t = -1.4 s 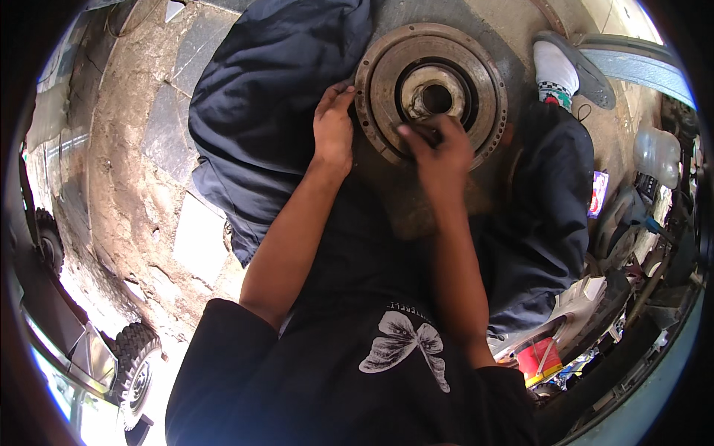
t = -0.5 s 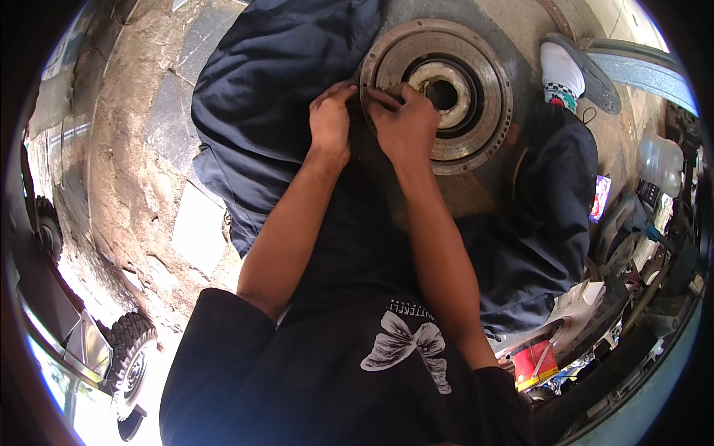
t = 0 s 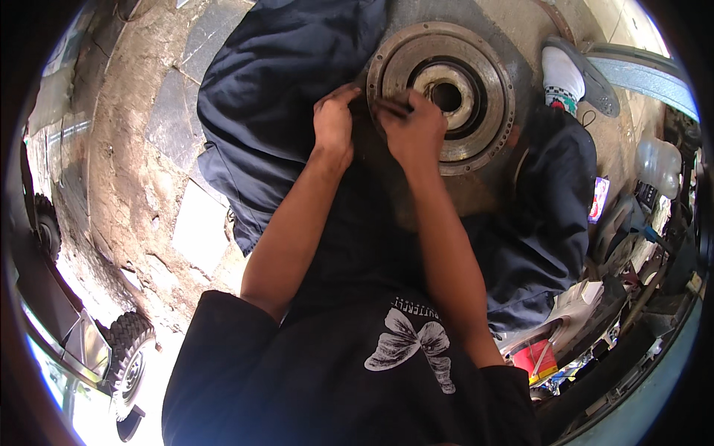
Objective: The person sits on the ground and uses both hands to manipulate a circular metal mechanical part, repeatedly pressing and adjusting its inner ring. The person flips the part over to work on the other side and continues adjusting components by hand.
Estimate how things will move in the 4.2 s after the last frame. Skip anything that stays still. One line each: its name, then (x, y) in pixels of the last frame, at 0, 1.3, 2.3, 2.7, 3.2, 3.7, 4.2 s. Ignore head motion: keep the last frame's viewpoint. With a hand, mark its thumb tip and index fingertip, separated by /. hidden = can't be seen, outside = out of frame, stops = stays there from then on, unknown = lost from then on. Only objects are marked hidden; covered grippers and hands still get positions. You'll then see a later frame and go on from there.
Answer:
folded brown sandpaper piece: (390, 106) (390, 85) (393, 91) (394, 86) (434, 153) (476, 196) (485, 207)
left hand: (356, 90)/(361, 82) (345, 88)/(366, 84) (347, 98)/(363, 91) (348, 94)/(363, 87) (392, 124)/(391, 113) (454, 189)/(462, 167) (462, 190)/(469, 164)
right hand: (378, 106)/(394, 106) (376, 93)/(392, 91) (373, 99)/(391, 97) (377, 94)/(392, 91) (431, 160)/(426, 143) (474, 193)/(482, 195) (464, 203)/(493, 197)

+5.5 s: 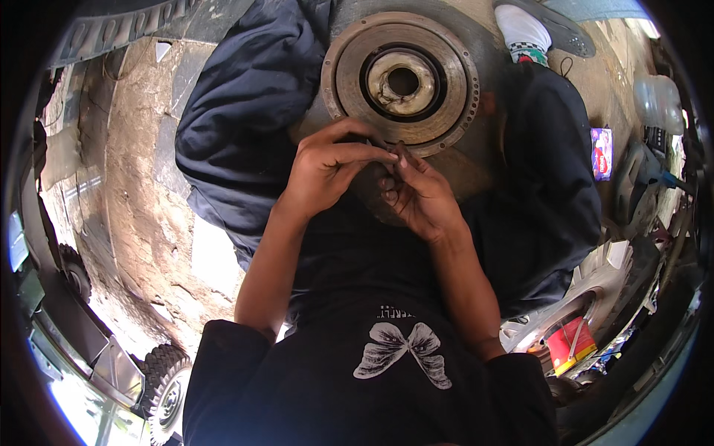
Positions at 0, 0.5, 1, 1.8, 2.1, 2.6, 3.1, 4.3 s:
folded brown sandpaper piece: (396, 155) (360, 97) (355, 109) (351, 96) (359, 94) (348, 101) (357, 120) (343, 76)
left hand: (370, 152)/(386, 142) (316, 93)/(326, 94) (324, 93)/(338, 101) (321, 93)/(335, 98) (320, 95)/(334, 100) (318, 98)/(334, 102) stops
right hand: (404, 155)/(386, 152) (347, 105)/(354, 94) (346, 107)/(345, 96) (345, 103)/(345, 92) (351, 103)/(353, 94) (341, 106)/(344, 96) (345, 119)/(348, 109) (331, 80)/(339, 72)

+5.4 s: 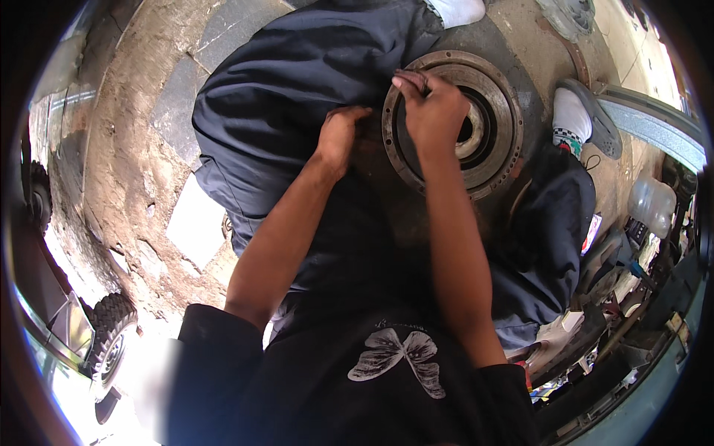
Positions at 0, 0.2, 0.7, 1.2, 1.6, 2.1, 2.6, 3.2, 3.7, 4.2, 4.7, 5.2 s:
folded brown sandpaper piece: (409, 80) (403, 99) (511, 186) (513, 173) (507, 167) (501, 166) (504, 150) (503, 116) (506, 131) (507, 117) (489, 86) (490, 81)
left hand: (364, 107)/(375, 111) (359, 108)/(371, 112) (367, 103)/(367, 102) (386, 61)/(376, 60) (387, 52)/(376, 45) (394, 86)/(381, 59) (405, 94)/(389, 60) (406, 94)/(393, 62) (402, 95)/(392, 64) (405, 97)/(395, 66) stops
right hand: (394, 87)/(402, 81) (393, 93)/(402, 87) (501, 174)/(501, 167) (516, 162)/(509, 157) (509, 156)/(505, 155) (495, 157)/(500, 157) (497, 140)/(501, 142) (494, 113)/(497, 112) (495, 120)/(498, 122) (494, 108)/(499, 111) (477, 88)/(486, 91) (477, 81)/(487, 83)

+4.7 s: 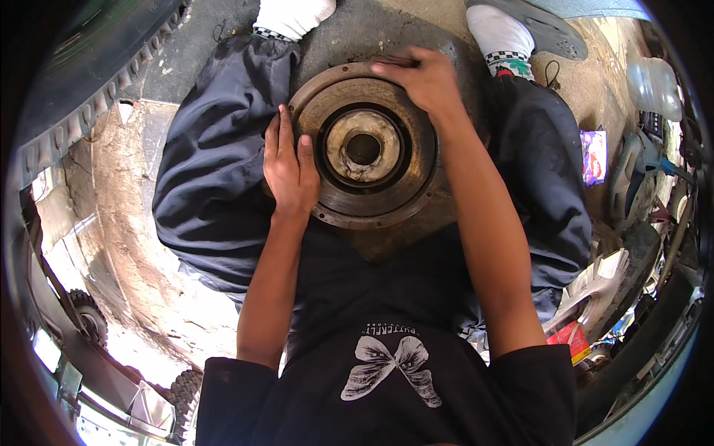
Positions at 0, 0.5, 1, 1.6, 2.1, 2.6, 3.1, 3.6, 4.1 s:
folded brown sandpaper piece: (393, 61) (392, 54) (414, 72) (399, 61) (412, 73) (402, 65) (418, 74) (400, 61) (414, 65)
left hand: (305, 134)/(283, 105) (308, 131)/(283, 103) (306, 133)/(282, 106) (313, 134)/(283, 105) (314, 136)/(284, 106) (314, 137)/(283, 106) (322, 139)/(283, 106) (320, 139)/(284, 107) unknown
right hand: (377, 73)/(397, 66) (375, 65)/(394, 57) (400, 76)/(406, 64) (389, 65)/(391, 54) (400, 73)/(403, 62) (392, 69)/(396, 58) (400, 74)/(403, 63) (391, 66)/(394, 56) (397, 72)/(401, 59)

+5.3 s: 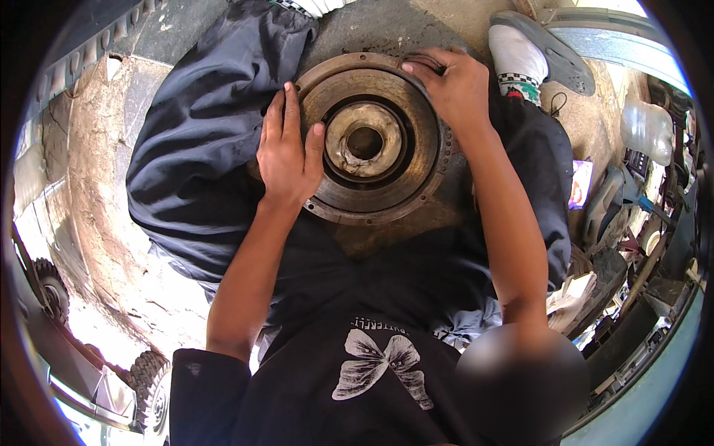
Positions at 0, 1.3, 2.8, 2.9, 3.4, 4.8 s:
folded brown sandpaper piece: (423, 61) (438, 76) (414, 59) (413, 61) (402, 49) (449, 147)
left hand: (320, 125)/(286, 87) (324, 126)/(286, 86) (323, 132)/(286, 91) (320, 132)/(284, 92) (328, 131)/(285, 88) (276, 106)/(279, 88)
right hand: (408, 69)/(419, 58) (417, 79)/(428, 70) (396, 69)/(409, 57) (392, 68)/(406, 55) (376, 59)/(388, 48) (440, 136)/(445, 133)

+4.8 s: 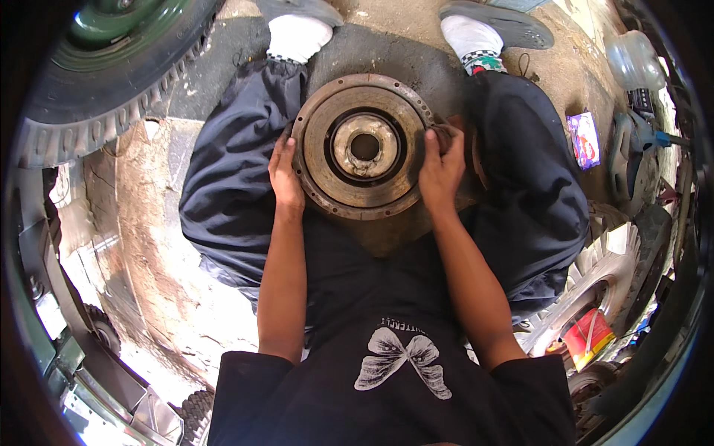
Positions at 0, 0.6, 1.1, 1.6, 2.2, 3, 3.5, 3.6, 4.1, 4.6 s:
round metal clutch pressure plate: (366, 147) (389, 147) (415, 167) (404, 204) (363, 246) (354, 228) (415, 219) (399, 223) (313, 214) (324, 205)
folded brown sandpaper piece: (442, 137) (456, 147) (487, 166) hidden hidden hidden hidden hidden hidden (406, 136)
left hand: (293, 138)/(293, 126) (342, 153)/(334, 104) (328, 166)/(346, 132) (307, 218)/(327, 197) (272, 217)/(299, 194) (291, 161)/(312, 162) (400, 160)/(407, 153) (383, 168)/(397, 162) (282, 167)/(302, 136) (345, 159)/(379, 129)
right hand: (429, 130)/(436, 128) (448, 135)/(450, 137) (492, 152)/(485, 149) (482, 212)/(479, 204) (438, 301)/(438, 281) (375, 289)/(391, 280) (390, 271)/(405, 271) (362, 282)/(378, 281) (305, 285)/(312, 275) (402, 133)/(400, 127)

